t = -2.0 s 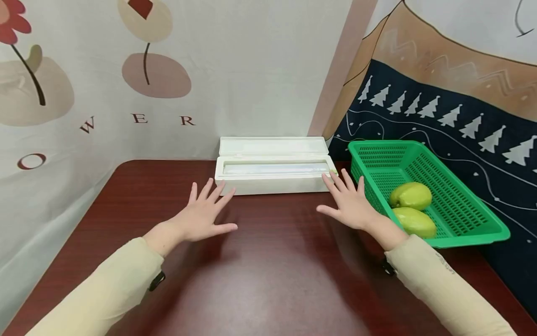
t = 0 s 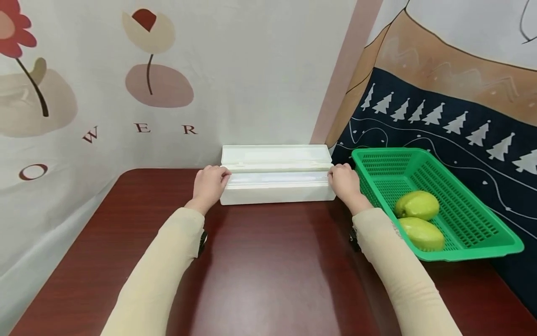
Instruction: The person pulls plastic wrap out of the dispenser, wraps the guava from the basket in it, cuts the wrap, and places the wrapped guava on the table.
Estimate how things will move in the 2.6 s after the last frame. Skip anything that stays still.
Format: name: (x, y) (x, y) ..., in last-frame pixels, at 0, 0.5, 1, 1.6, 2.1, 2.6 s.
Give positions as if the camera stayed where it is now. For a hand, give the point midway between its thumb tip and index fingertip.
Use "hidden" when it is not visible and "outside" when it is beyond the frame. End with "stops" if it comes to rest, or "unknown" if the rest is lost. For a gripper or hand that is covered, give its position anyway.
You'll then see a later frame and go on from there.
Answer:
clear plastic wrap sheet: (278, 175) (280, 172) (279, 171) (279, 165) (277, 156) (279, 150)
left hand: (222, 175) (222, 170) (221, 167) (215, 156) (208, 140) (202, 128)
right hand: (324, 174) (322, 164) (321, 166) (326, 151) (333, 135) (342, 123)

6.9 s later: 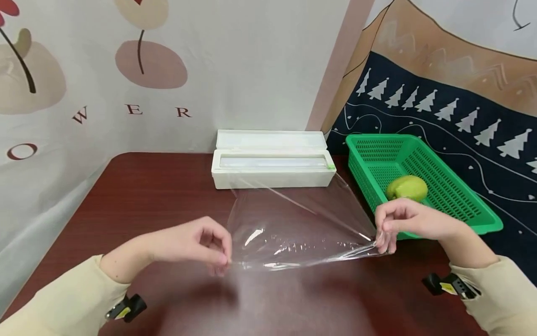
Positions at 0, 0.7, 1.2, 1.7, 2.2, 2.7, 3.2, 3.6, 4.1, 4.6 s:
clear plastic wrap sheet: (294, 227) (285, 241) (285, 243) stops
green guava: (409, 213) (409, 213) (409, 213) (409, 213) (409, 213) (409, 213) (409, 213) (407, 211) (415, 204) (421, 194)
left hand: (218, 267) (227, 307) (224, 318) (226, 255) unknown
right hand: (375, 235) (352, 296) (353, 300) (333, 260) (340, 268) (387, 208) (404, 205) (401, 209) (414, 195) (419, 184)

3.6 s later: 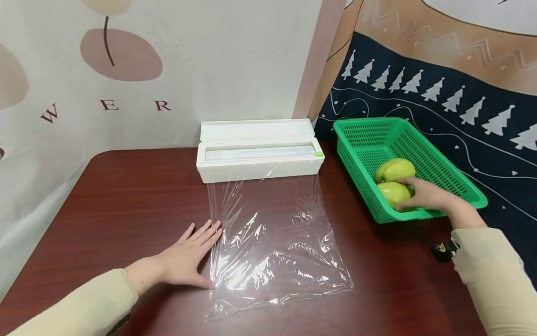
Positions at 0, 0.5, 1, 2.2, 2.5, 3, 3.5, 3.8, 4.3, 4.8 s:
green guava: (394, 196) (402, 188) (408, 178) (316, 198) (293, 216) (274, 229) (273, 237) (273, 240) (275, 242) (275, 245)
right hand: (390, 194) (403, 180) (407, 168) (310, 189) (285, 209) (267, 225) (265, 234) (267, 237) (268, 240) (269, 242)

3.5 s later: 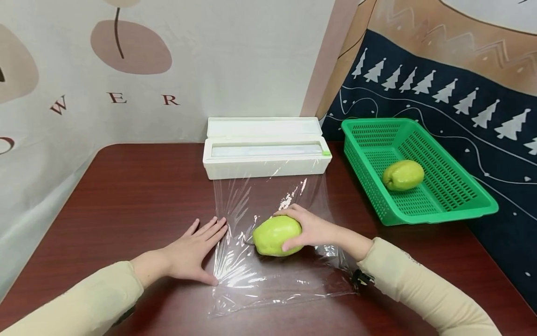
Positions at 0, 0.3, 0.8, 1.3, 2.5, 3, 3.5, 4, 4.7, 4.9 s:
clear plastic wrap sheet: (278, 238) (278, 238) (278, 238) (278, 238) (278, 238) (278, 237) (278, 235) (278, 233) (277, 222) (276, 219)
left hand: (216, 255) (215, 254) (216, 253) (217, 250) (204, 309) (204, 306) (200, 301) (197, 294) (197, 270) (196, 257)
right hand: (270, 233) (272, 236) (273, 238) (275, 240) (344, 292) (342, 289) (345, 284) (348, 274) (346, 254) (342, 242)

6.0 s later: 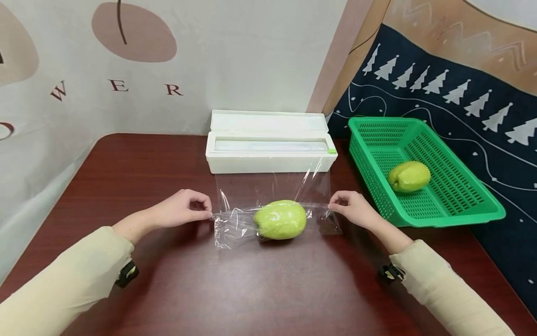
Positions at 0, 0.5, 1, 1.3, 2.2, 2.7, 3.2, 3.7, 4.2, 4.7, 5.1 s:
clear plastic wrap sheet: (274, 208) (275, 199) (276, 199) (276, 199) (275, 197) (274, 196) (274, 193) (274, 191) (273, 189) stops
green guava: (280, 219) (278, 206) (280, 207) (280, 206) (278, 204) (277, 200) (276, 195) (275, 190) (274, 187) (274, 182) (274, 181)
left hand: (202, 218) (204, 212) (228, 192) (263, 207) (259, 203) (259, 195) (259, 195) (254, 190) (252, 185) (252, 180) (252, 180)
right hand: (323, 208) (321, 201) (319, 188) (288, 203) (279, 201) (281, 199) (281, 196) (281, 191) (282, 185) (285, 181) (286, 180)

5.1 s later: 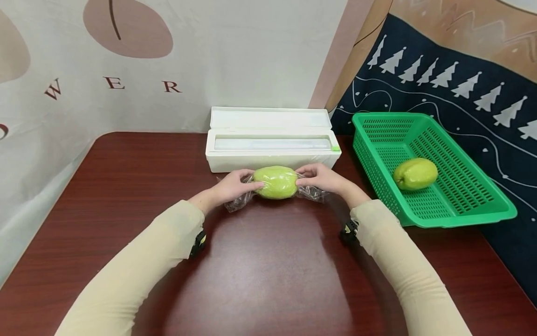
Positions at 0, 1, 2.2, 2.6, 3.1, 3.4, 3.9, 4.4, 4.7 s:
clear plastic wrap sheet: (274, 185) (274, 185) (263, 184) stops
left hand: (252, 179) (251, 177) (299, 146) (317, 146) (326, 148) (326, 148) (325, 149) stops
right hand: (287, 179) (312, 169) (325, 147) stops

